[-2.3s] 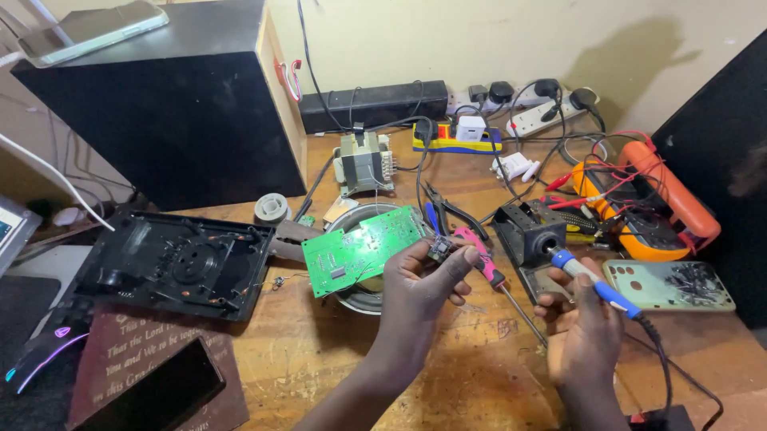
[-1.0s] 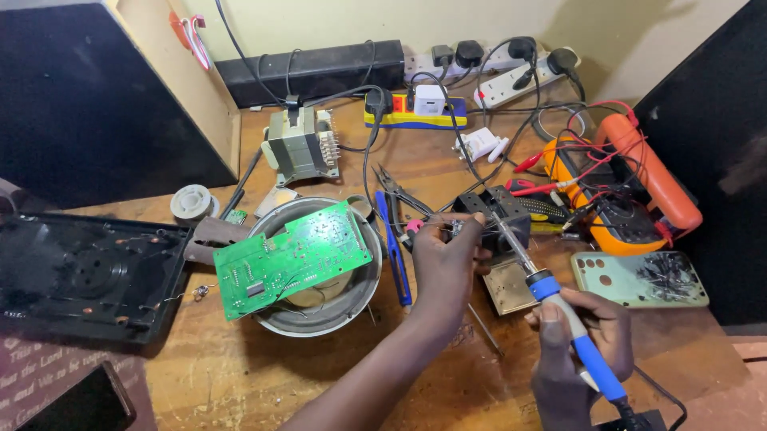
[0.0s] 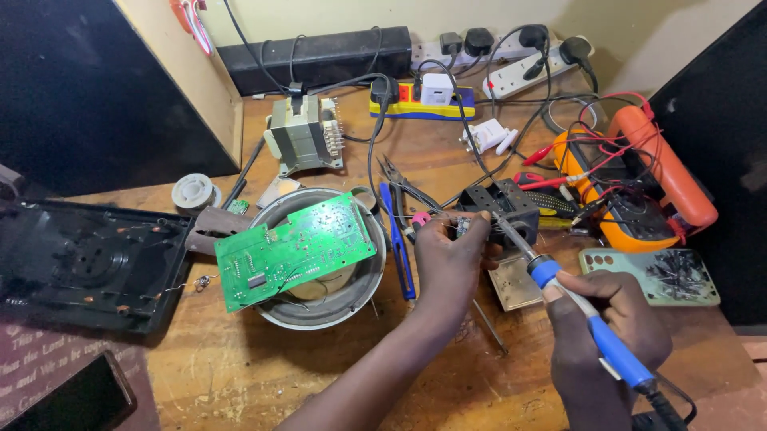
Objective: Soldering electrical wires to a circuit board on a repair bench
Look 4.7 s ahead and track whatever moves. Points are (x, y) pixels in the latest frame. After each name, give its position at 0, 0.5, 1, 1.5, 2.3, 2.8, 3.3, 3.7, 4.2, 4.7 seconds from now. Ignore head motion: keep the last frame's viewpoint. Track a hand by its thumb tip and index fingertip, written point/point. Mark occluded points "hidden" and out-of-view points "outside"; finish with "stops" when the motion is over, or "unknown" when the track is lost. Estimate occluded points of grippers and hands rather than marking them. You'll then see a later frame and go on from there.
blue and grey soldering iron: (563, 293) (565, 305) (548, 315) (551, 314) (553, 314) (561, 320) (551, 316) (551, 317) (559, 317) (545, 320)
left hand: (487, 212)/(488, 225) (488, 212)/(490, 225) (488, 212)/(491, 228) (487, 210)/(489, 220) (486, 210)/(485, 221) (486, 207)/(478, 218) (486, 206)/(483, 217) (486, 214)/(479, 212) stops
right hand: (558, 282)/(567, 278) (559, 294)/(570, 287) (540, 312)/(548, 305) (545, 311)/(552, 305) (551, 308)/(556, 304) (554, 320)/(561, 313) (542, 317)/(550, 310) (541, 316)/(546, 315) (548, 314)/(559, 312) (531, 318)/(539, 313)

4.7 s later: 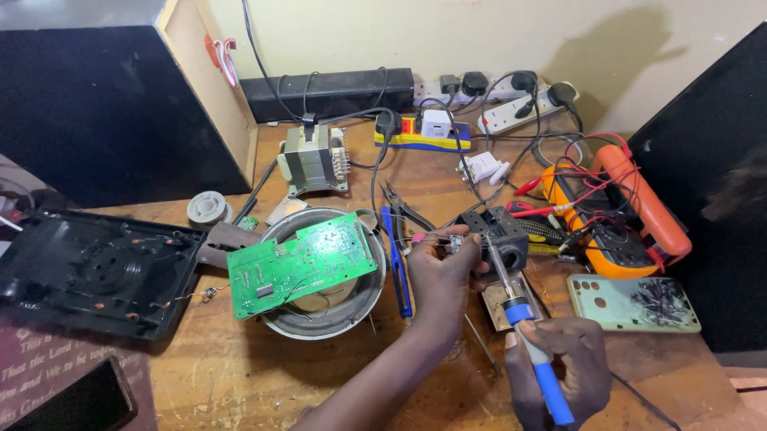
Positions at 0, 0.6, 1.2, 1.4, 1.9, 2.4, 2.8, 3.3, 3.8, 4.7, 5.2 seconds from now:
blue and grey soldering iron: (529, 334) (535, 337) (527, 335) (544, 340) (538, 339) (539, 336) (532, 332) (538, 333) (519, 331) (528, 335) (558, 333)
right hand: (516, 332)/(523, 328) (522, 336)/(532, 331) (513, 335)/(519, 329) (533, 340)/(540, 335) (532, 332)/(537, 334) (526, 333)/(536, 329) (523, 333)/(532, 326) (525, 336)/(537, 330) (503, 339)/(514, 323) (515, 335)/(524, 331) (553, 332)/(559, 327)

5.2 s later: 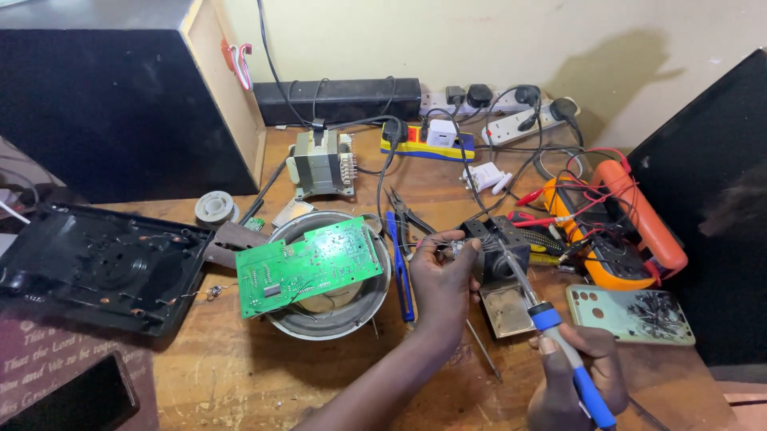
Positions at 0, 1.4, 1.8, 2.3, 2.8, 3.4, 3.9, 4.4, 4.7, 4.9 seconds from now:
blue and grey soldering iron: (558, 340) (575, 328) (558, 334) (556, 345) (551, 339) (550, 329) (557, 319) (558, 322) (566, 318) (569, 313)
small circuit module with thin wires: (458, 248) (475, 256) stops
left hand: (475, 241)/(464, 237) (488, 260)/(486, 246) (477, 262)/(481, 261) (467, 254)/(477, 255) (473, 258)/(478, 257) (463, 257)/(475, 257) (473, 257)/(475, 259) stops
right hand: (554, 339)/(560, 334) (586, 334)/(592, 316) (564, 335)/(574, 322) (559, 344)/(566, 337) (552, 337)/(563, 326) (539, 325)/(546, 321) (551, 315)/(556, 311) (551, 322)/(557, 318) (563, 313)/(567, 308) (568, 310)/(569, 302)

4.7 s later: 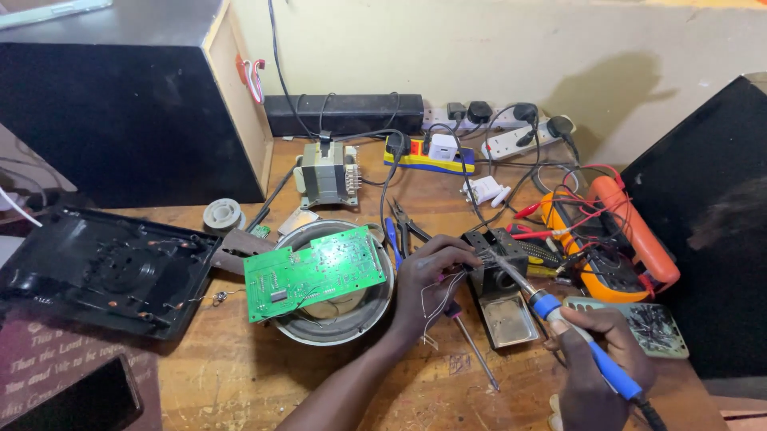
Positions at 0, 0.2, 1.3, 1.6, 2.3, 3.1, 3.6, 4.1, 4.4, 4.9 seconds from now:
blue and grey soldering iron: (563, 323) (566, 318) (560, 311) (563, 302) (557, 325) (559, 304) (560, 329) (581, 351) (595, 369) (535, 323)
small circuit module with thin wires: (475, 266) (474, 264) (473, 267) (471, 267) (471, 267) (470, 266) (470, 266) (462, 264) (457, 256) (450, 233)
left hand: (472, 265)/(479, 265) (473, 266)/(479, 263) (471, 265)/(477, 266) (468, 266)/(477, 265) (464, 270)/(477, 265) (463, 269)/(474, 265) (458, 270)/(474, 266) (461, 268)/(473, 262) (470, 259)/(471, 252) (463, 244)/(467, 230)
right hand: (560, 319)/(564, 314) (565, 315)/(566, 308) (559, 309)/(559, 299) (566, 299)/(560, 285) (552, 321)/(555, 315) (555, 296)/(556, 290) (556, 326)/(561, 320) (581, 346)/(583, 343) (603, 361)/(600, 357) (534, 326)/(525, 321)

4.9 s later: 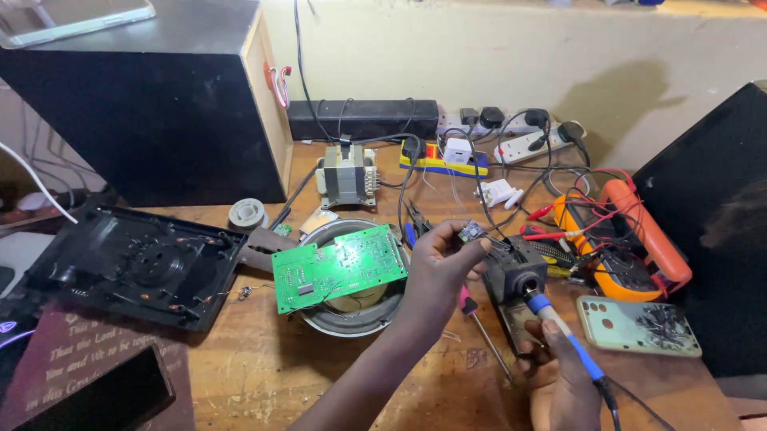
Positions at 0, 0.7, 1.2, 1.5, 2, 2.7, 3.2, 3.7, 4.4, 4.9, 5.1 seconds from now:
blue and grey soldering iron: (552, 321) (532, 333) stops
small circuit module with thin wires: (472, 232) (392, 209) (343, 197) (346, 202) (336, 205) (325, 198) (322, 198) (336, 194) (343, 199) (333, 187) (335, 189)
left hand: (485, 242)/(488, 230) (403, 217)/(411, 217) (367, 210)/(365, 211) (366, 213)/(363, 217) (362, 206)/(364, 213) (347, 199)/(355, 206) (348, 204)/(354, 211) (341, 198)/(354, 192) (346, 207)/(359, 206) (330, 201)/(339, 205) (333, 202)/(342, 204)
right hand: (551, 324)/(541, 320) (441, 241)/(426, 245) (385, 220)/(376, 222) (384, 221)/(374, 224) (382, 219)/(373, 220) (393, 218)/(382, 222) (378, 217)/(371, 211) (377, 216)/(378, 213) (359, 220)/(364, 210) (373, 226)/(371, 210) (381, 223)/(374, 216)

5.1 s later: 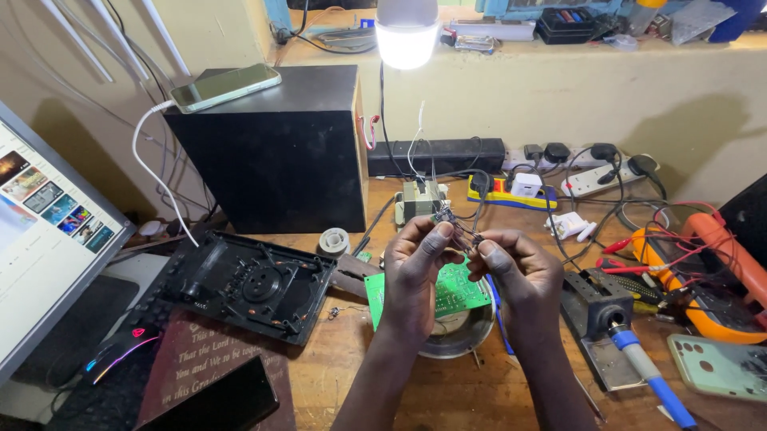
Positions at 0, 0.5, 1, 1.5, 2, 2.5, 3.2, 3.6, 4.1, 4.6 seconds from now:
small circuit module with thin wires: (445, 217) (454, 246) (484, 247) (476, 242) (477, 250) (484, 256) (485, 256) (486, 258) (488, 257) (479, 274)
left hand: (447, 228)/(451, 230) (426, 253)/(422, 239) (495, 263)/(487, 260) (484, 251)/(477, 250) (469, 251)/(469, 249) (477, 262)/(477, 265) (485, 267)/(477, 277) (483, 271)/(479, 274) (480, 249)/(482, 255) (483, 247)/(483, 250)
right hand: (486, 247)/(477, 241) (503, 241)/(494, 247) (496, 237)/(486, 249) (476, 259)/(475, 243) (481, 262)/(476, 265) (480, 261)/(486, 270) (495, 260)/(498, 269) (498, 263)/(493, 266) (496, 254)/(494, 259) (500, 260)/(502, 267)

